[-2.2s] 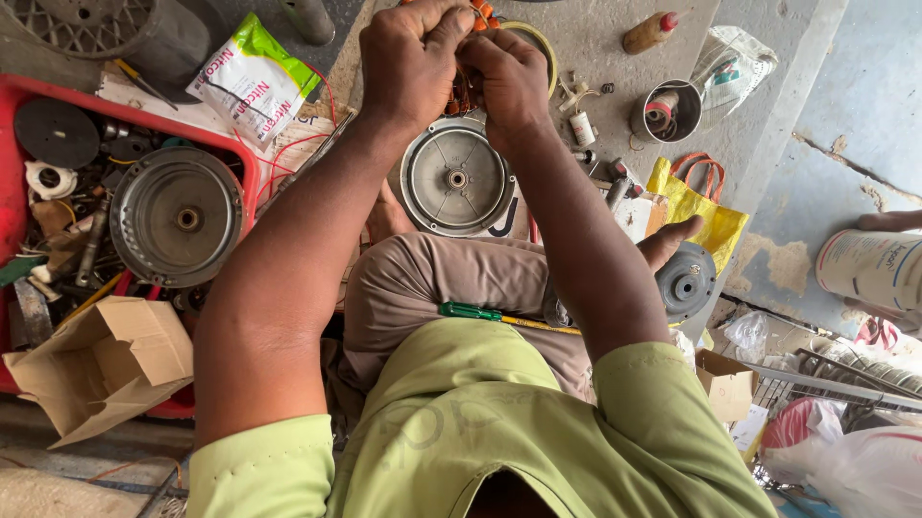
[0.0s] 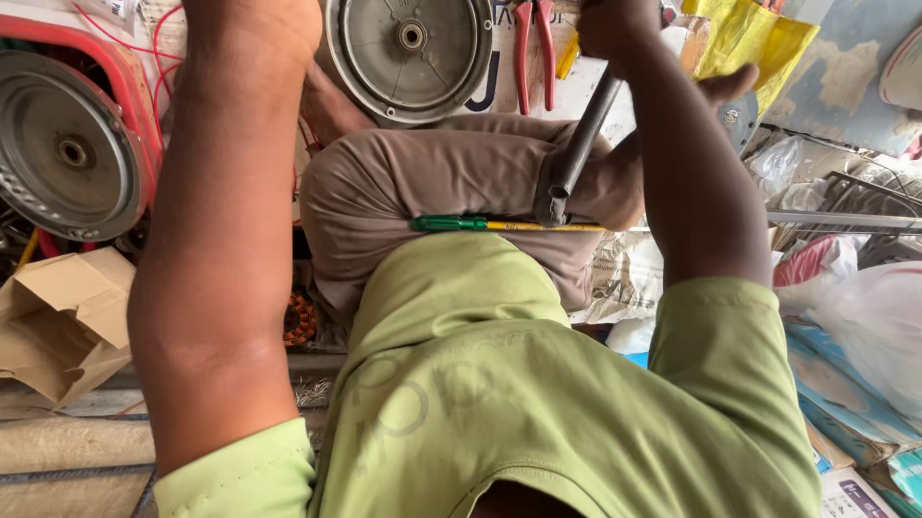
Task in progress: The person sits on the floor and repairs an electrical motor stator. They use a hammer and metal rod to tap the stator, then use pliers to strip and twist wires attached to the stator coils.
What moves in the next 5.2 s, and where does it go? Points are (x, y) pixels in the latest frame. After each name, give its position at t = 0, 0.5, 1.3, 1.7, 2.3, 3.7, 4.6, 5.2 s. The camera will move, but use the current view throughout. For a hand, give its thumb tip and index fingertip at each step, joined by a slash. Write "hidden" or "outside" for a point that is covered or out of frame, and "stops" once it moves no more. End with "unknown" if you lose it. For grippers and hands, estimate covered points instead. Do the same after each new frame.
yellow-handled screwdriver: (569, 53) outside outside outside outside hidden outside outside
right hand: (573, 14)/(588, 16) outside outside outside outside outside outside outside

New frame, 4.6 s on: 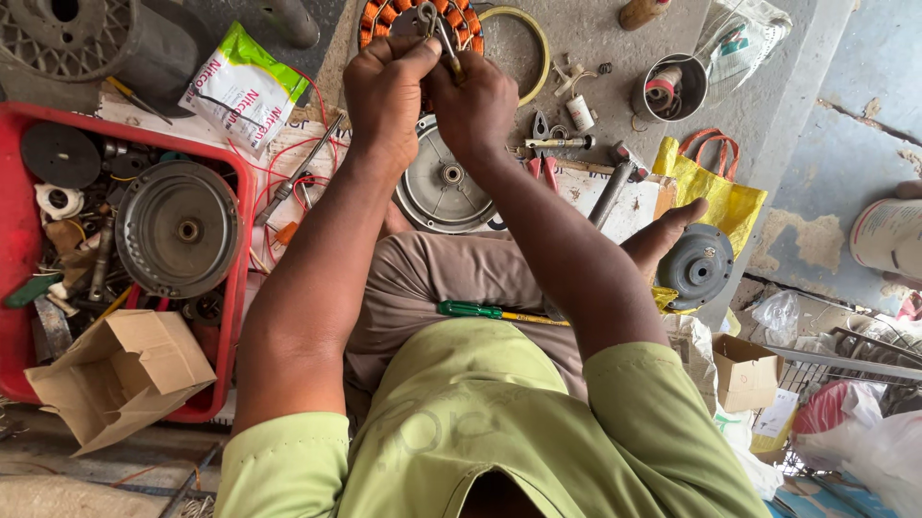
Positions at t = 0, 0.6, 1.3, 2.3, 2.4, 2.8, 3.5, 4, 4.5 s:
motor stator with orange coils: (419, 32) (426, 54) (421, 45) (422, 45) (424, 47) (434, 52) (440, 56) stops
yellow-handled screwdriver: (454, 63) (496, 109) (456, 58) (535, 107) (538, 105) (506, 151) (473, 127) (486, 118) (495, 153)
left hand: (432, 44)/(430, 45) (434, 53)/(428, 53) (433, 58)/(429, 46) (431, 60)/(423, 28) (434, 63)/(427, 36) (416, 22)/(416, 26) (455, 16)/(441, 21) (456, 5)/(446, 6) (455, 6)/(445, 5)
right hand: (434, 58)/(449, 78) (481, 72)/(483, 49) (462, 55)/(460, 66) (450, 7)/(463, 73) (469, 8)/(478, 66) (476, 78)/(473, 76) (457, 49)/(452, 46) (454, 44)/(447, 43) (459, 88)/(469, 63)

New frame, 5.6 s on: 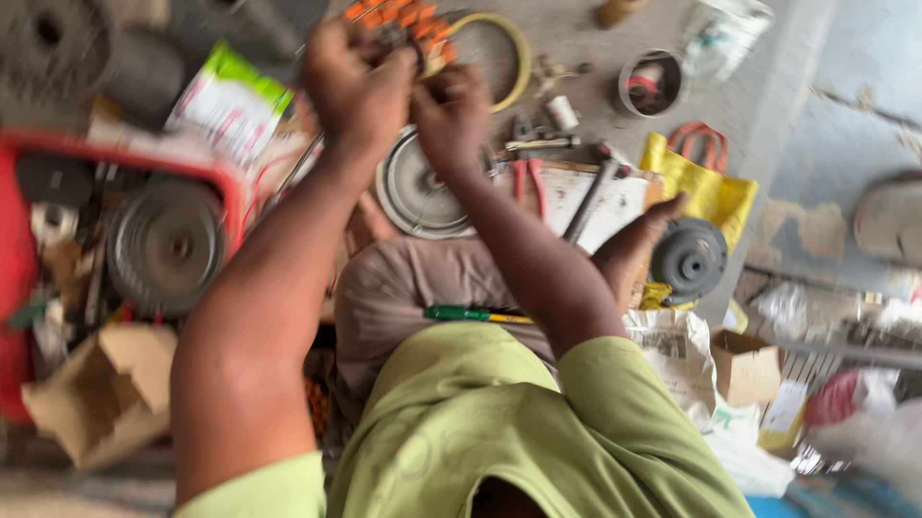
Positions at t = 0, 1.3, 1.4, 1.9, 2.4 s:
motor stator with orange coils: (393, 36) (369, 56) (366, 55) stops
left hand: (399, 52)/(366, 46) (346, 71)/(342, 57) (346, 70)/(342, 59) (361, 70)/(361, 61) (362, 68)/(357, 64)
right hand: (416, 84)/(427, 89) (366, 77)/(379, 71) (361, 76)/(375, 75) (362, 80)/(372, 73) (350, 73)/(365, 68)

